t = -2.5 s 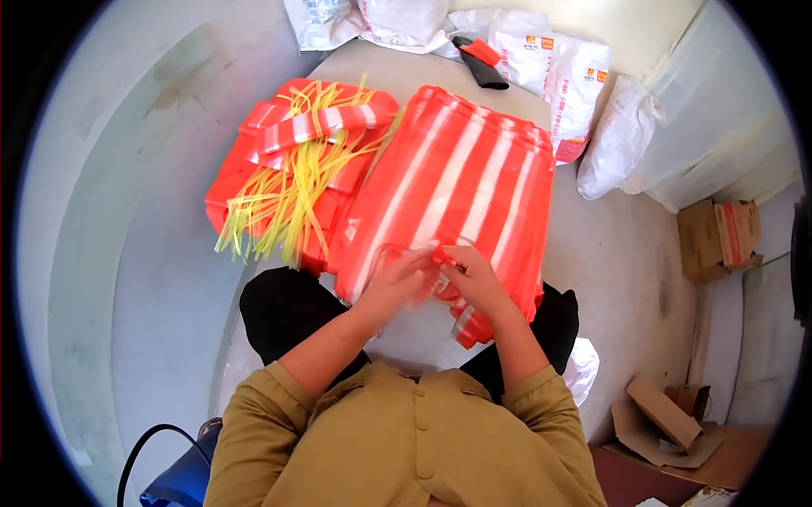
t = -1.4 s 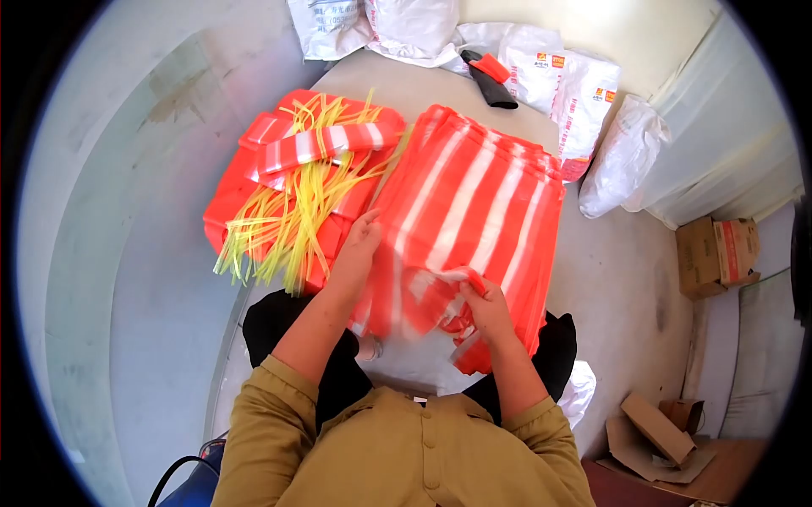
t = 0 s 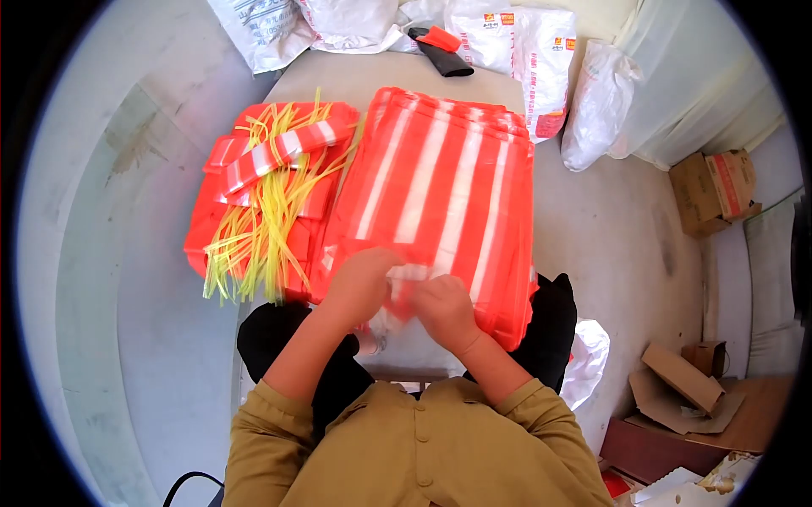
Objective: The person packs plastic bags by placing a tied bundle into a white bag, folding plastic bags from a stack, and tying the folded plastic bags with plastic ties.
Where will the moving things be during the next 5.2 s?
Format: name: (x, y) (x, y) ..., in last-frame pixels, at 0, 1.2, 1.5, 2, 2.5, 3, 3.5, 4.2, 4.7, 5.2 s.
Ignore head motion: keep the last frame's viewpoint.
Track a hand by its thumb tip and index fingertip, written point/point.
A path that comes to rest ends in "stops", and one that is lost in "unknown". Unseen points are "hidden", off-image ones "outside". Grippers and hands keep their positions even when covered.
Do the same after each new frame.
red and white striped plastic bags: (429, 196) (443, 211) (443, 215) (440, 215) (435, 202) (431, 196) (431, 192) stops
left hand: (385, 275)/(400, 256) (400, 267)/(408, 260) (402, 266)/(409, 262) (398, 286)/(412, 275) (400, 289)/(413, 278) (400, 293)/(409, 283) (400, 295)/(407, 285) (407, 264)/(408, 255) (400, 274)/(411, 251) (391, 267)/(408, 248)
right hand: (418, 303)/(413, 297) (497, 294)/(503, 271) (501, 287)/(504, 264) (489, 341)/(481, 319) (469, 279)/(454, 266) (438, 262)/(437, 260) (428, 264)/(423, 248) (438, 273)/(430, 254) (431, 285)/(420, 258) (434, 278)/(423, 252)

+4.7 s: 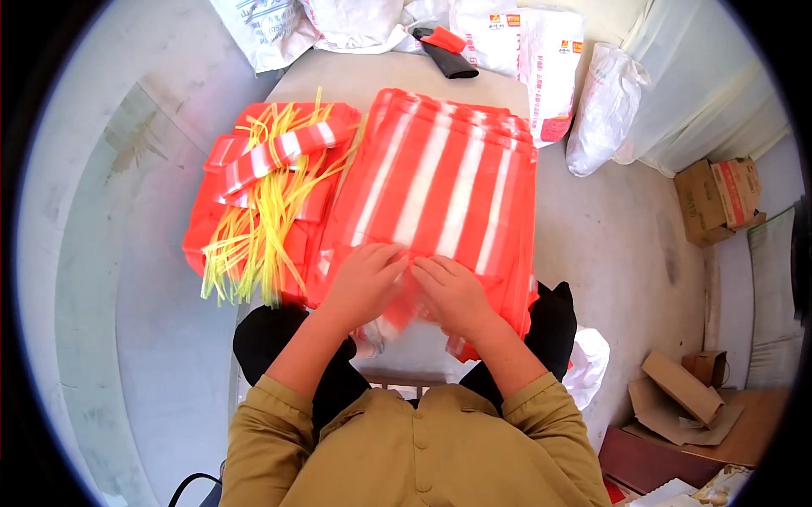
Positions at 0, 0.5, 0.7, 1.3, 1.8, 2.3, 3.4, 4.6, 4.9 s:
red and white striped plastic bags: (429, 196) (432, 196) (433, 196) (434, 231) (436, 228) (436, 231) (436, 231) (433, 248) (431, 248)
left hand: (396, 281)/(407, 259) (387, 274)/(404, 256) (375, 269)/(390, 251) (373, 279)/(364, 273) (372, 256)/(362, 262) (355, 275)/(345, 252) (360, 298)/(361, 266) (354, 248)/(349, 239) (354, 254)/(349, 240)
right hand: (427, 293)/(416, 266) (430, 286)/(420, 260) (433, 287)/(425, 259) (460, 271)/(471, 272) (476, 257)/(481, 233) (506, 285)/(517, 258) (497, 302)/(492, 277) (506, 245)/(506, 240) (499, 243)/(501, 234)

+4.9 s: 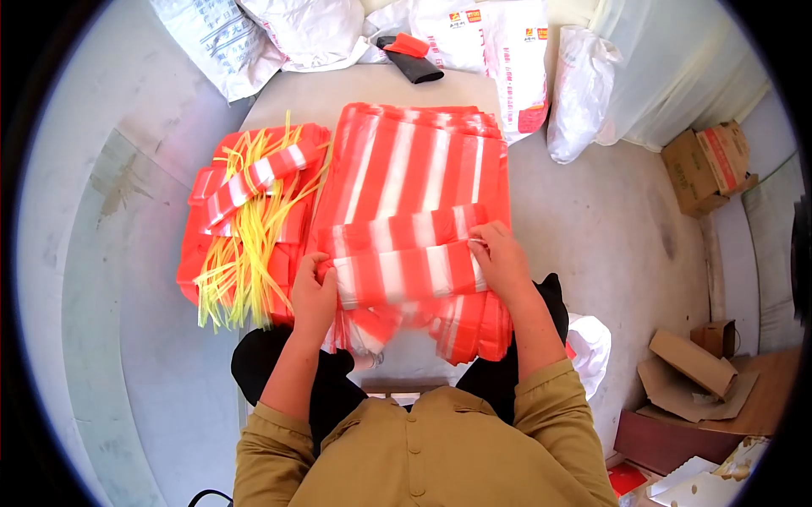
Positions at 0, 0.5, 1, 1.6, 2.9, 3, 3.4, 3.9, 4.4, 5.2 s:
red and white striped plastic bags: (405, 256) (413, 255) (405, 257) (400, 260) (406, 247) (415, 251) (421, 279) (420, 284) (420, 283) (429, 285)
left hand: (332, 270)/(326, 258) (391, 310)/(386, 266) (369, 305)/(372, 266) (346, 303)/(358, 272) (349, 264)/(355, 243) (349, 275)/(357, 251) (420, 333)/(428, 316) (419, 346)/(424, 325) (407, 345)/(383, 315) (296, 294)/(303, 282)
right hand: (472, 244)/(474, 234) (406, 295)/(400, 261) (445, 294)/(436, 255) (462, 285)/(450, 260) (479, 253)/(462, 231) (495, 247)/(481, 227) (423, 327)/(427, 284) (431, 285)/(448, 242) (423, 324)/(450, 270) (429, 319)/(445, 272)

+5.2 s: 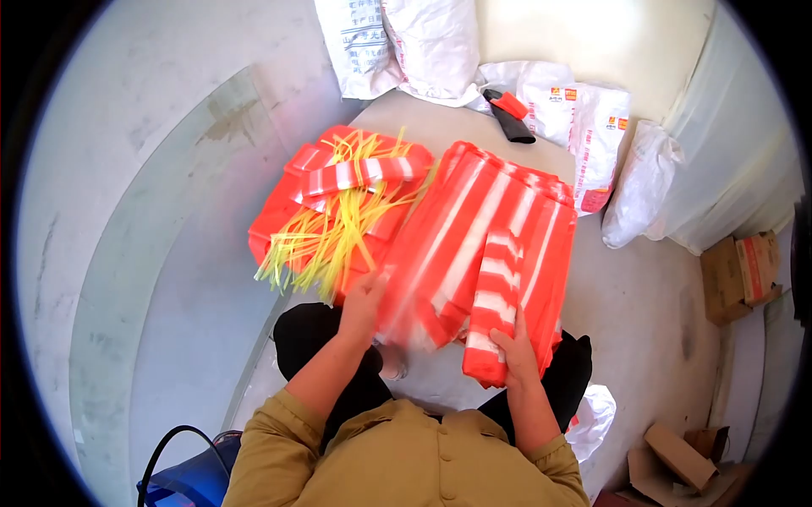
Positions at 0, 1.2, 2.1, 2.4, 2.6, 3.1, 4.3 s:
red and white striped plastic bags: (495, 307) (503, 286) (513, 282) (516, 282) stops
yellow plastic tie: (364, 251) (471, 265) (508, 284) (519, 281) (521, 284) (522, 283) (515, 285)
left hand: (383, 278)/(387, 271) (489, 323)/(480, 295) (502, 323)/(494, 282) (503, 322)/(496, 283) (508, 324)/(505, 293) (498, 312)/(502, 285) (506, 316)/(512, 288)
right hand: (490, 332)/(508, 301) (556, 307)/(557, 294) (555, 287)/(557, 289) (554, 281)/(554, 271) (553, 276)/(558, 264) (552, 275)/(557, 266) (551, 273)/(551, 273)

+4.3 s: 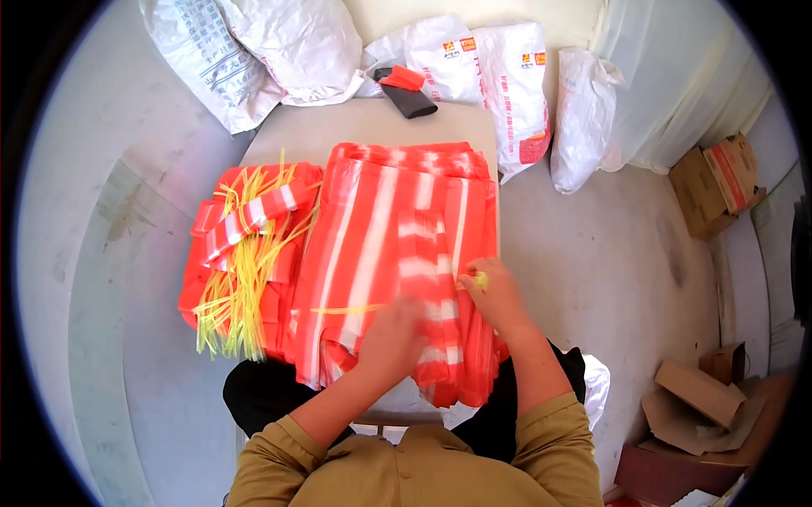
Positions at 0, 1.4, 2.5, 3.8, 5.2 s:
yellow plastic tie: (425, 300) (393, 291) (417, 281) (429, 286) (434, 286)
left hand: (423, 340)/(420, 307) (423, 338)/(427, 305) (412, 298)/(421, 282) (426, 284)/(420, 285) (416, 287)/(403, 292)
right hand: (466, 274)/(469, 273) (414, 290)/(413, 286) (421, 293)/(416, 284) (436, 291)/(434, 283) (438, 283)/(449, 295)

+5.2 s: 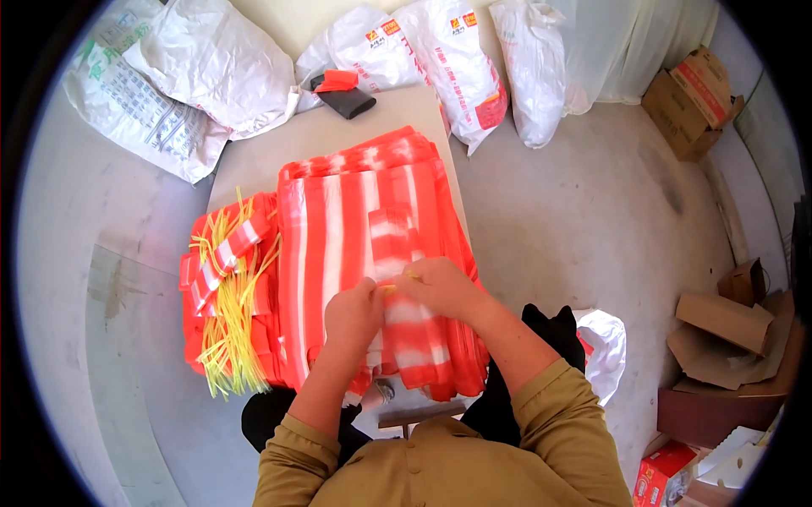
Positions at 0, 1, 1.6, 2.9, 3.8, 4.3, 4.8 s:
red and white striped plastic bags: (406, 298) (405, 299) (407, 301) (406, 301) (407, 301) (375, 319) (407, 290)
yellow plastic tie: (397, 284) (417, 279) (393, 260) (392, 277) (401, 282) (369, 305) (406, 276)
left hand: (381, 289)/(371, 298) (398, 290)/(395, 280) (392, 283)/(394, 287) (390, 287)/(391, 289) (380, 299)/(365, 280) (358, 325)/(383, 315) (409, 345)/(403, 324)
right hand: (396, 282)/(414, 291) (403, 291)/(406, 285) (400, 286)/(392, 277) (410, 286)/(403, 263) (430, 283)/(428, 257) (396, 314)/(385, 275) (412, 279)/(421, 235)

